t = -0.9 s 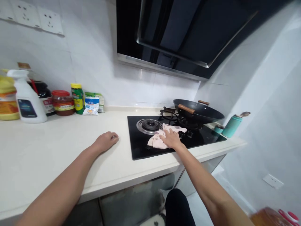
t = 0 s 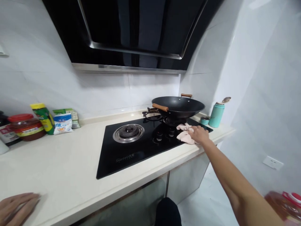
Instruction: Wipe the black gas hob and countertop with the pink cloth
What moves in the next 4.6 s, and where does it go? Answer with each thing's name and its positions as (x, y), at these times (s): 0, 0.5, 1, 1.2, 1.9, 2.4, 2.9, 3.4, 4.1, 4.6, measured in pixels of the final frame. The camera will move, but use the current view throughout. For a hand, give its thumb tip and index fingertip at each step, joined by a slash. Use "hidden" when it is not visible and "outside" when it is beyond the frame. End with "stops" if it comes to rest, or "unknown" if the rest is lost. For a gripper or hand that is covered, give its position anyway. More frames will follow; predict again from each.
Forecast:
pink cloth: (187, 134) (197, 141) (131, 176) (93, 198) (135, 150) (137, 140) (99, 159) (47, 210) (90, 197) (153, 167)
right hand: (190, 131)/(192, 128) (197, 138)/(201, 135) (130, 171)/(136, 163) (93, 195)/(98, 183) (142, 144)/(144, 137) (135, 143)/(139, 137) (98, 163)/(101, 152) (50, 221)/(55, 201) (138, 169)/(134, 169) (163, 150)/(161, 149)

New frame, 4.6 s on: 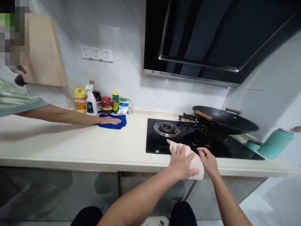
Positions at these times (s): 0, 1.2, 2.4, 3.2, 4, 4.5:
pink cloth: (189, 159) (93, 156) (135, 161) (121, 136) (141, 115) (142, 131)
left hand: (199, 173)/(193, 155) (92, 162)/(90, 145) (132, 162)/(136, 152) (128, 136)/(124, 129) (148, 114)/(145, 113) (147, 132)/(144, 127)
right hand: (199, 150)/(196, 150) (197, 153)/(194, 153) (192, 152)/(190, 152) (169, 126)/(167, 126) (166, 125)/(164, 126) (170, 125)/(168, 126)

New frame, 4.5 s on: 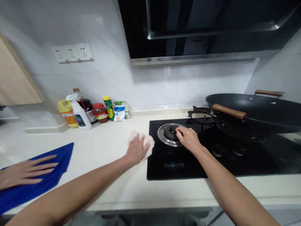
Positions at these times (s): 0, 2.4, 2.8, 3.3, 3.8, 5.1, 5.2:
pink cloth: (142, 144) (181, 144) (178, 164) (156, 139) (161, 120) (187, 140) (191, 142)
left hand: (148, 145)/(144, 137) (210, 152)/(209, 141) (190, 175)/(186, 156) (161, 140)/(155, 130) (164, 118)/(156, 115) unknown
right hand: (178, 132)/(175, 132) (194, 120)/(189, 119) (192, 123)/(188, 121) (191, 123)/(187, 121) (162, 147)/(163, 149) (191, 121)/(187, 122) (191, 121)/(187, 121)

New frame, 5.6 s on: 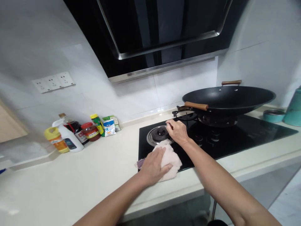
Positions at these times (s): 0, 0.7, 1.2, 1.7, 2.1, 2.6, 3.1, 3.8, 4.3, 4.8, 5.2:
pink cloth: (164, 161) (149, 167) (159, 185) (156, 174) (212, 158) (229, 134) (202, 127) (191, 130) (190, 130) (189, 130) (179, 138)
left hand: (171, 165)/(165, 148) (158, 173)/(150, 156) (159, 176)/(163, 161) (136, 151)/(140, 149) (141, 154)/(145, 152) (143, 153)/(146, 153) stops
right hand: (169, 124)/(166, 124) (160, 137)/(158, 133) (166, 184)/(162, 164) (159, 182)/(160, 170) (214, 159)/(217, 155) (222, 130)/(232, 131) (200, 126)/(211, 125) (186, 130)/(192, 128) unknown

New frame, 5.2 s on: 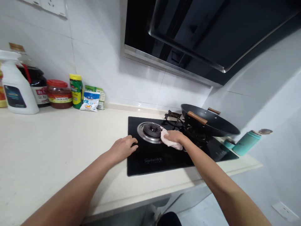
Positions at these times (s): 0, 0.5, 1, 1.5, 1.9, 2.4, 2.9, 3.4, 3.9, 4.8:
pink cloth: (169, 139) (155, 160) (159, 156) (163, 153) (171, 147) (203, 160) (183, 146) (199, 158) (210, 149) (213, 148)
left hand: (137, 145)/(137, 144) (133, 142)/(134, 142) (128, 140)/(130, 139) (129, 142)/(130, 141) (129, 143)/(130, 143) (131, 144)/(131, 144) (130, 145)/(131, 144) (130, 146)/(131, 143) stops
right hand: (164, 137)/(166, 136) (148, 154)/(152, 156) unknown

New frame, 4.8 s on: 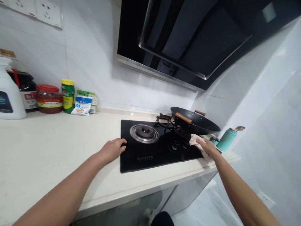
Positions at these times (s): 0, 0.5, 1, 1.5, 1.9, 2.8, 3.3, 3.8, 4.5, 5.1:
pink cloth: (199, 145) (196, 145) (196, 147) (168, 161) (177, 154) (160, 130) (129, 125) (124, 138) (148, 146) (158, 137)
left hand: (125, 146)/(127, 143) (126, 146)/(127, 143) (126, 146)/(127, 143) (126, 146)/(127, 143) (126, 146)/(127, 144) (125, 148)/(128, 147) (112, 142)/(120, 133) (110, 134)/(113, 131) (112, 138)/(115, 137) (117, 143)/(120, 143)
right hand: (198, 139)/(197, 141) (195, 144)/(196, 142) (194, 151)/(195, 146) (172, 165)/(167, 157) (179, 158)/(178, 151) (157, 128)/(160, 128) (129, 125)/(130, 121) (121, 142)/(120, 136) (145, 148)/(149, 141) (158, 135)/(156, 134)

